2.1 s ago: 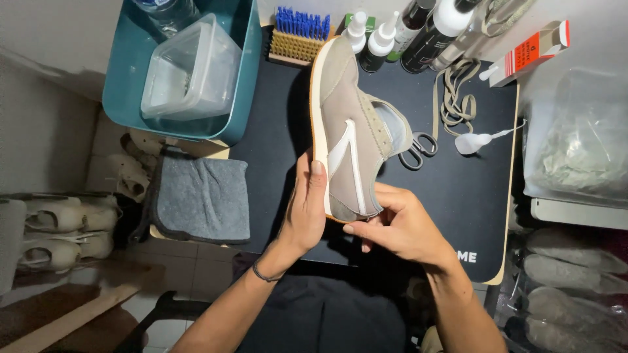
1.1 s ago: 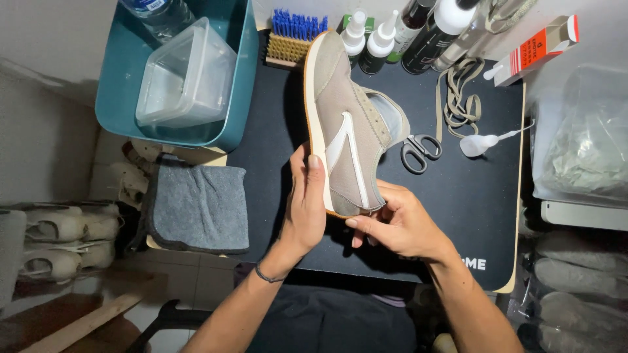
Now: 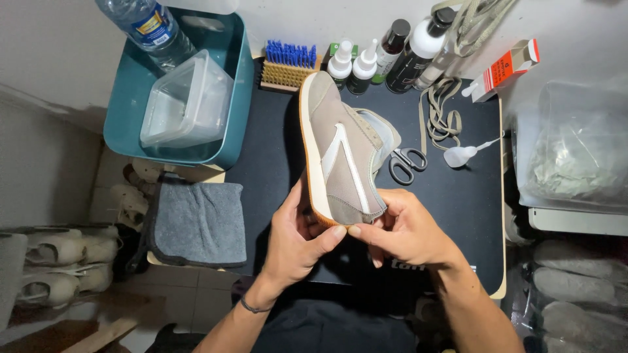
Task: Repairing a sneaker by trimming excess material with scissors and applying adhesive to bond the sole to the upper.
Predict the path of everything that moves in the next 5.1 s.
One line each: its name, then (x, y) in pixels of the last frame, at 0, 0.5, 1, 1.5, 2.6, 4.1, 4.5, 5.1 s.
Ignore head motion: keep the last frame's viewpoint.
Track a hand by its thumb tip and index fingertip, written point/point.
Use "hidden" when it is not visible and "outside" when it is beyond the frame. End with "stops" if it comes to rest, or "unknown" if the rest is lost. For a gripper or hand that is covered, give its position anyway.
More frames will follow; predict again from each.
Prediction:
beige sneaker with white stripe: (341, 150) (340, 152) (339, 154) (341, 157) (343, 165) (344, 156) (342, 154) (342, 147)
left hand: (346, 231)/(315, 165) (347, 230)/(315, 167) (341, 231)/(318, 173) (340, 235)/(321, 178) (389, 249)/(359, 214) (400, 229)/(360, 232) (402, 210)/(380, 223) (401, 210)/(379, 219)
right hand: (351, 230)/(363, 236) (350, 231)/(360, 235) (346, 239)/(351, 232) (347, 241)/(351, 238) (384, 248)/(383, 229) (425, 176)/(383, 157) (420, 166)/(381, 152) (419, 163)/(381, 149)

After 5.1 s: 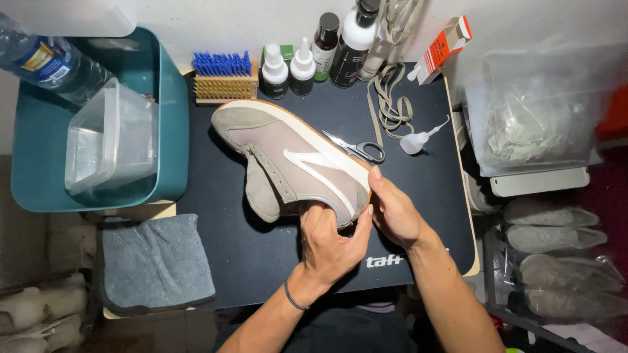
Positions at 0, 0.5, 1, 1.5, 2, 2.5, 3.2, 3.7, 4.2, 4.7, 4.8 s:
small glue bottle with thin nozzle: (413, 142) (413, 142) (413, 142) (413, 142) (413, 142) (413, 142) (415, 144) (415, 192) (441, 212) (453, 204) (454, 204)
left hand: (363, 211)/(343, 224) (361, 217)/(337, 230) (363, 218)/(332, 240) (359, 217)/(328, 242) (358, 212)/(334, 226) (356, 208)/(335, 224) (360, 222)/(335, 238) (358, 216)/(337, 229) (362, 207)/(325, 226) (355, 208)/(322, 230) (356, 207)/(324, 231)
right hand: (370, 164)/(330, 154) (371, 189)/(351, 174) (367, 182)/(345, 167) (365, 185)/(347, 177) (362, 187)/(348, 194) (370, 183)/(354, 183) (401, 152)/(421, 142) (404, 199)/(407, 188) (434, 224)/(445, 205) (463, 210)/(458, 186) (461, 209)/(459, 186)

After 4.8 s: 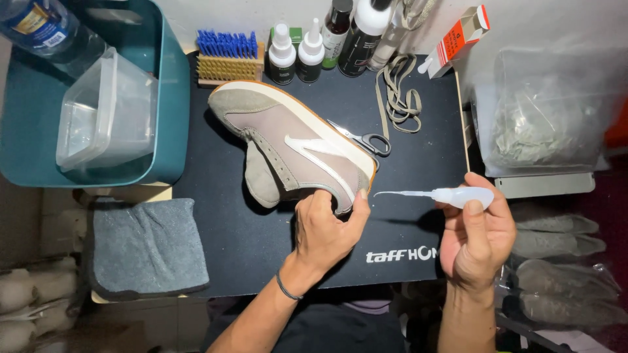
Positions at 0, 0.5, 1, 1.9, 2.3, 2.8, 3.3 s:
small glue bottle with thin nozzle: (462, 197) (467, 206) (457, 212) (450, 214) stops
right hand: (471, 201)/(470, 178) (469, 210)/(475, 198) (457, 216)/(465, 207) (453, 216)/(460, 210) stops

